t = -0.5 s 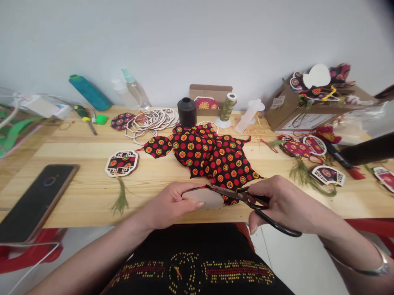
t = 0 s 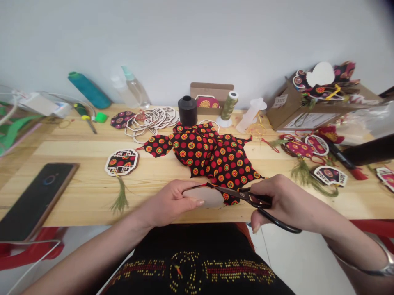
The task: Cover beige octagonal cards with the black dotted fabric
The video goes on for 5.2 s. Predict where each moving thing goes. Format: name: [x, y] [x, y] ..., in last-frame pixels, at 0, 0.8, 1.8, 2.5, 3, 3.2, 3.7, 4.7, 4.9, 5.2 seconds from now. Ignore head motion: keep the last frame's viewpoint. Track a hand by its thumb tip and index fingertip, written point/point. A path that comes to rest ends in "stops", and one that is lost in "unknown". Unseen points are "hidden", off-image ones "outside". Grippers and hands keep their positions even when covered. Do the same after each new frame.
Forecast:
beige octagonal card: [204, 197] [207, 201] [204, 190] [214, 196] [215, 198] [216, 196] [217, 201] [217, 184] [217, 182] [214, 182]
black scissors: [257, 204] [253, 208] [276, 175] stops
left hand: [207, 202]/[216, 185] [210, 208]/[218, 196] [210, 196]/[215, 181] [217, 203]/[230, 193] [218, 207]/[230, 197] [219, 203]/[234, 187] [218, 206]/[230, 181] [186, 160]/[206, 174] [185, 157]/[206, 172] [217, 190]/[214, 169]
right hand: [246, 224]/[262, 215] [243, 219]/[261, 214] [267, 175]/[281, 179] [217, 190]/[213, 180] [219, 188]/[220, 193] [219, 195]/[217, 190] [217, 197]/[223, 206] [223, 176]/[222, 177] stops

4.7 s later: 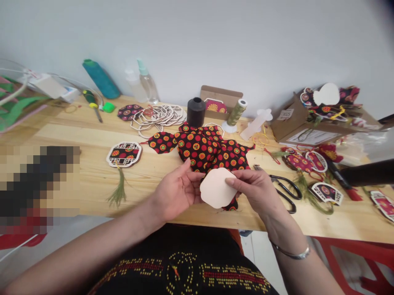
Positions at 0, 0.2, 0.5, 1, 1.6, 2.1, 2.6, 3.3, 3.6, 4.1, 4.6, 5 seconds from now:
beige octagonal card: [218, 188] [218, 185] [215, 185] [212, 186] [212, 188] [209, 189] [209, 189] [210, 188] [210, 185] [239, 165] [246, 163] [236, 170]
small cut piece of black dotted fabric: hidden hidden hidden hidden hidden hidden [198, 183] [199, 179] stops
left hand: [190, 159]/[209, 176] [190, 157]/[210, 174] [219, 193]/[217, 172] [218, 192]/[218, 176] [203, 170]/[215, 176] [208, 176]/[216, 182] [202, 173]/[212, 176] [206, 178]/[214, 179] [203, 177]/[213, 173] [193, 169]/[203, 165] [182, 155]/[208, 162] [186, 159]/[209, 162]
right hand: [226, 180]/[223, 181] [226, 177]/[223, 178] [223, 179]/[221, 179] [220, 180]/[218, 180] [220, 180]/[218, 180] [218, 182]/[216, 182] [217, 182]/[215, 179] [217, 181]/[215, 179] [218, 178]/[216, 177] [250, 162]/[245, 162] [254, 163]/[251, 159] [244, 168]/[244, 166]

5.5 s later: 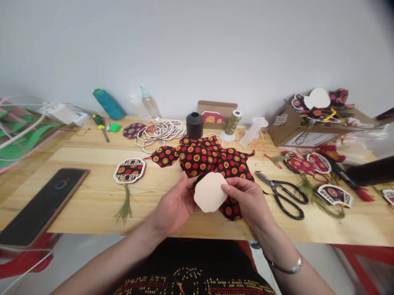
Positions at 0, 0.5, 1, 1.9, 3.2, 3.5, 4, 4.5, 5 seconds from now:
left hand: [187, 172]/[212, 176] [188, 172]/[211, 173] [208, 192]/[213, 175] [200, 187]/[203, 169] [207, 184]/[206, 166] [207, 184]/[207, 168] [207, 188]/[211, 175] [207, 189]/[212, 175] [209, 193]/[213, 176]
right hand: [222, 185]/[223, 184] [220, 184]/[222, 183] [220, 185]/[223, 184] [225, 185]/[223, 184] [223, 189]/[221, 184] [221, 188]/[222, 187] [222, 190]/[226, 192] [222, 190]/[228, 195] [233, 197]/[218, 182]

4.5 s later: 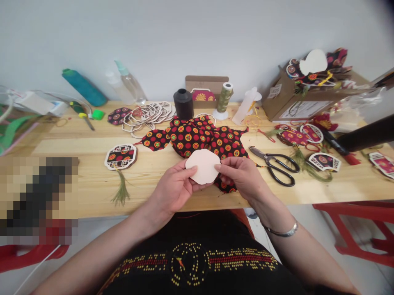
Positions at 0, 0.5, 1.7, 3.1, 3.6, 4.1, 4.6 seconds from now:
beige octagonal card: [203, 166] [206, 169] [228, 161] [224, 182] [219, 189] [208, 173] [206, 168]
left hand: [199, 166]/[203, 154] [200, 169]/[204, 153] [222, 163]/[227, 157] [219, 182]/[228, 174] [215, 191]/[221, 174] [209, 175]/[214, 163] [204, 169]/[207, 158]
right hand: [214, 166]/[220, 170] [223, 169]/[209, 158] [237, 157]/[235, 156] [233, 177]/[229, 182] [228, 180]/[223, 185] [217, 164]/[212, 166] [213, 159]/[212, 160]

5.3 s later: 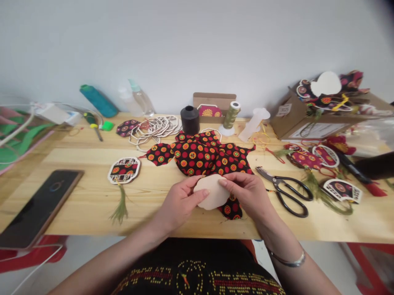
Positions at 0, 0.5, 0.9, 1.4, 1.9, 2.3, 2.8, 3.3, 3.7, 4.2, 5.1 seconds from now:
beige octagonal card: [212, 192] [214, 191] [211, 197] [210, 197] [207, 191] [205, 187] [206, 187] [209, 190] [211, 199] [212, 205] [213, 204]
left hand: [211, 190]/[214, 178] [208, 190]/[214, 179] [200, 173]/[210, 180] [210, 193]/[214, 180] [206, 186]/[207, 173] [202, 183]/[205, 169] [203, 182]/[205, 169] [206, 188]/[207, 172] [214, 203]/[215, 191] [212, 205]/[217, 188] [214, 204]/[218, 193]
right hand: [220, 181]/[218, 183] [222, 179]/[220, 181] [218, 182]/[216, 185] [217, 185]/[214, 187] [215, 192]/[215, 187] [214, 195]/[214, 190] [216, 193]/[213, 189] [221, 189]/[221, 192] [224, 198]/[223, 206] [226, 201]/[227, 214] [226, 200]/[222, 207]

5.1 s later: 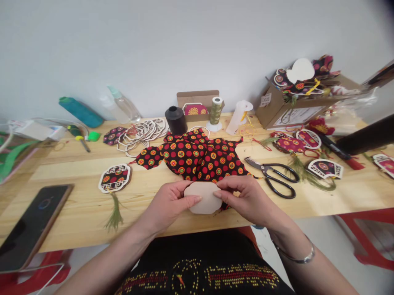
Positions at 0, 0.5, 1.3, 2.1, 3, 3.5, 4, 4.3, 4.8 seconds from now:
beige octagonal card: [203, 197] [204, 199] [192, 183] [192, 184] [192, 185] [192, 185] [191, 183] [192, 183] [194, 186]
left hand: [203, 197]/[207, 187] [206, 197]/[210, 189] [190, 180]/[193, 169] [191, 181]/[194, 170] [191, 182]/[194, 171] [191, 183]/[193, 169] [189, 182]/[191, 166] [191, 182]/[193, 167] [194, 182]/[196, 172]
right hand: [215, 192]/[212, 199] [217, 194]/[213, 200] [200, 206]/[195, 182] [205, 184]/[204, 186] [207, 181]/[206, 189] [207, 180]/[209, 188] [212, 171]/[208, 183] [207, 180]/[210, 191] [207, 179]/[202, 181]

